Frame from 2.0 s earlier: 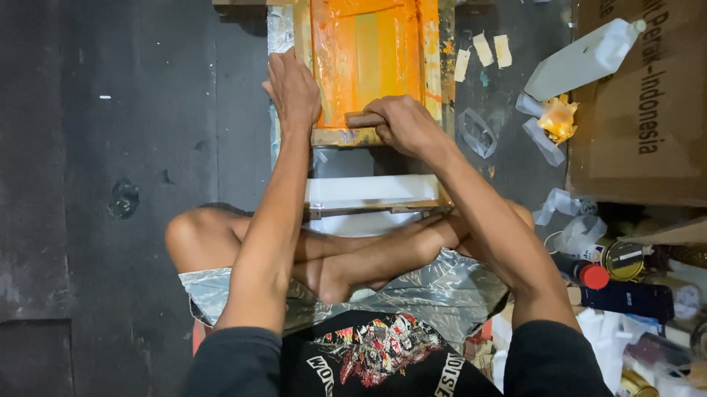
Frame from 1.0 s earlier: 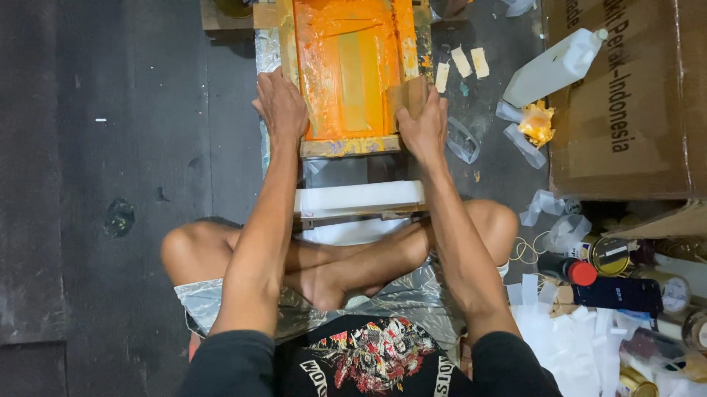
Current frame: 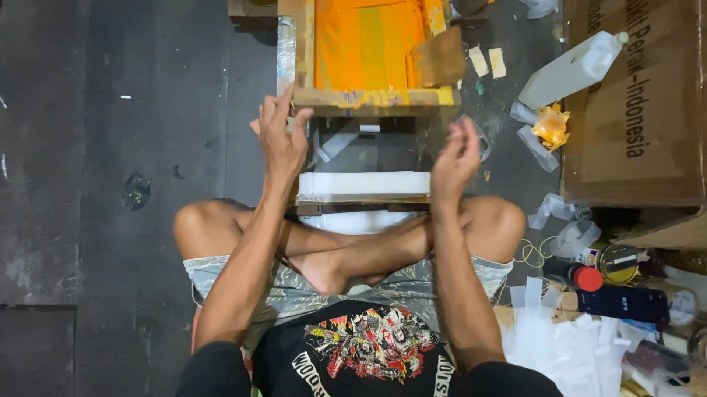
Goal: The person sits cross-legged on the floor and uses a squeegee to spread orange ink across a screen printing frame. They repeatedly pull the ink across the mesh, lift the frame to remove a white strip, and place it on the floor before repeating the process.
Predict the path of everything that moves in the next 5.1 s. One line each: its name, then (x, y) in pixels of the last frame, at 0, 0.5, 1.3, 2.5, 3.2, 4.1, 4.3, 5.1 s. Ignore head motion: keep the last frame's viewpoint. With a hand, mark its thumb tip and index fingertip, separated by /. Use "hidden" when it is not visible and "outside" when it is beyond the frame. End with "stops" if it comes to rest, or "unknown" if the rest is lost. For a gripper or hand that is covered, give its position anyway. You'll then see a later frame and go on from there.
orange-inked screen printing frame: (376, 46) (377, 28) (376, 23) (370, 66) stops
translucent white strip: (369, 124) (369, 124) (368, 106) (406, 144) (224, 124) (198, 124) (197, 122) (201, 128)
left hand: (309, 110)/(292, 83) (305, 76)/(289, 65) (305, 68)/(288, 57) (315, 142)/(302, 125) (235, 120)/(245, 133) (202, 141)/(200, 140) (198, 146)/(192, 142) (230, 123)/(238, 118)
right hand: (458, 134)/(464, 119) (372, 163)/(368, 156) (369, 150)/(366, 139) (483, 137)/(477, 134) (269, 160)/(260, 157) (215, 160)/(220, 159) (218, 156)/(217, 159) (255, 127)/(255, 119)

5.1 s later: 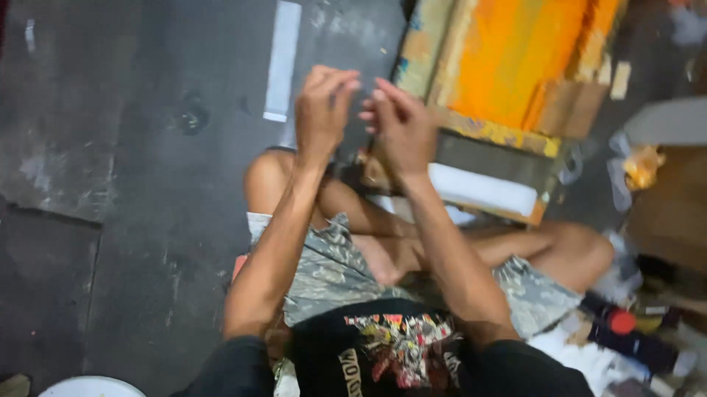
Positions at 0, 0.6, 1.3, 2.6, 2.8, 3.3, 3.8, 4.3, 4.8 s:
orange-inked screen printing frame: (521, 55) (521, 55) (521, 55) (529, 69) (559, 57) (582, 42) (595, 37) (615, 21) (612, 19)
translucent white strip: hidden hidden (594, 127) (526, 171) (515, 164) (513, 117) (514, 109) (516, 99) (514, 93)
left hand: (352, 80)/(359, 75) (440, 170)/(442, 168) (533, 158)/(525, 148) (461, 108)/(444, 92) (513, 76)/(479, 45) (532, 63)/(494, 27) (542, 54)/(507, 16) (560, 28)/outside (543, 32)/outside
right hand: (379, 94)/(375, 81) (475, 186)/(482, 171) (563, 177)/(559, 158) (557, 201)/(549, 197) (548, 193)/(534, 180) (518, 162)/(511, 146) (503, 163)/(494, 153) (502, 161)/(497, 137) (494, 163)/(487, 141)

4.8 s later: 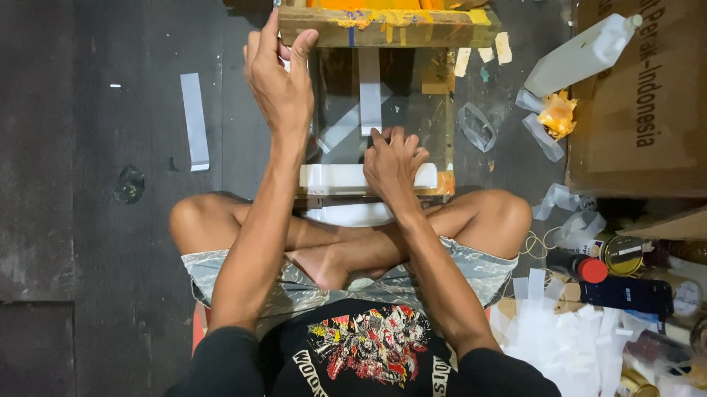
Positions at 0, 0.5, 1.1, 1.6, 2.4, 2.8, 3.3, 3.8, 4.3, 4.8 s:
wooden squeegee: (444, 92) (444, 92) (444, 92) (444, 92) (444, 92) (444, 92) (434, 78) (389, 38) outside (372, 89)
orange-inked screen printing frame: (384, 8) (385, 8) (384, 11) (384, 14) (378, 35) (372, 62) (370, 38) stops
left hand: (311, 34)/(277, 6) (305, 36)/(275, 6) (305, 35)/(275, 8) (305, 42)/(278, 16) (315, 76)/(287, 51) (318, 137)/(307, 120) (328, 87)/(303, 79) (309, 54)/(302, 36) (306, 51)/(301, 36) (304, 50)/(299, 35)
right hand: (380, 151)/(368, 134) (376, 148)/(370, 126) (378, 146)/(373, 126) (379, 145)/(370, 126) (396, 153)/(379, 141) (396, 150)/(382, 138) (429, 113)/(439, 93) (388, 68)/(397, 55) (376, 28)/(363, 21) (384, 112)/(369, 101)

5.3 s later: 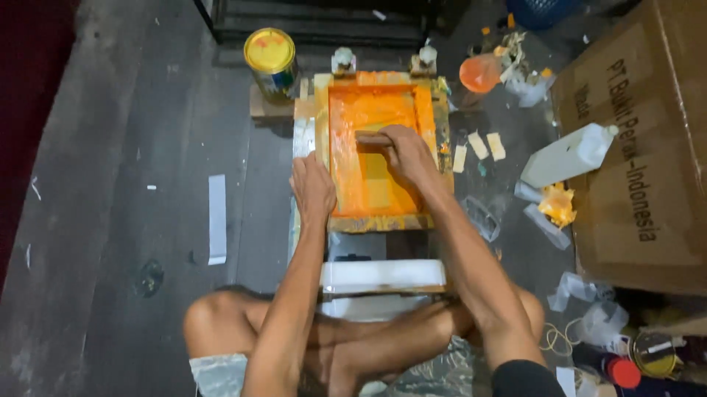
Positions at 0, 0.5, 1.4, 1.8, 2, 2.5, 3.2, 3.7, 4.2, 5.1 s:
wooden squeegee: (378, 138) (380, 181) (374, 137) (376, 190) (380, 211) (378, 146) (377, 199) (382, 198) (376, 158) (378, 153)
right hand: (381, 143)/(376, 143) (386, 176)/(381, 184) (382, 141)/(373, 142) (389, 185)/(382, 193) (401, 213)/(382, 206) (390, 150)/(373, 142) (390, 197)/(378, 199) (398, 204)/(382, 198) (387, 164)/(374, 152) (387, 155)/(376, 150)

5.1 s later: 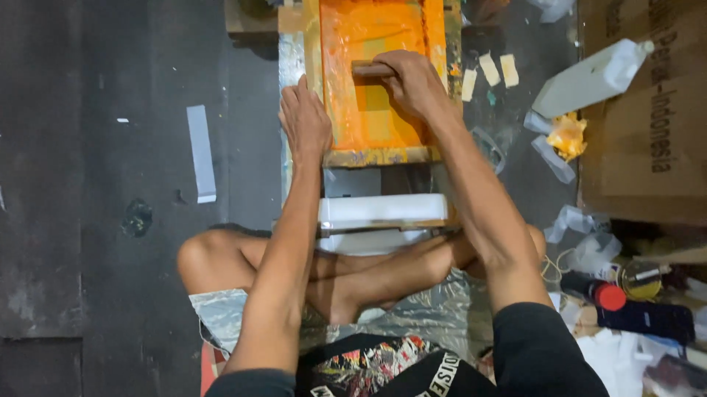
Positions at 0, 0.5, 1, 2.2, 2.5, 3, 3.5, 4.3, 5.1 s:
wooden squeegee: (377, 69) (380, 146) (371, 45) (369, 77) (375, 135) (372, 75) (374, 95) (373, 78) (370, 141)
right hand: (387, 74)/(374, 68) (396, 150)/(379, 137) (381, 52)/(362, 44) (379, 79)/(363, 76) (391, 140)/(372, 133) (381, 81)/(364, 77) (376, 94)/(361, 96) (377, 83)/(365, 82) (383, 146)/(367, 135)

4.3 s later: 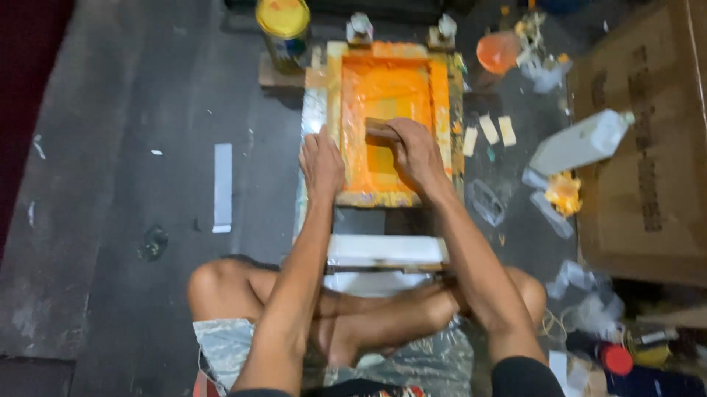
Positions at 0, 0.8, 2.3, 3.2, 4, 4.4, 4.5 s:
wooden squeegee: (388, 129) (383, 183) (383, 189) (386, 165) (387, 115) (386, 133) (387, 152)
right hand: (391, 133)/(381, 131) (394, 188)/(380, 177) (398, 194)/(382, 185) (389, 162)/(382, 170) (399, 121)/(380, 113) (392, 132)/(378, 133) (392, 153)/(384, 153)

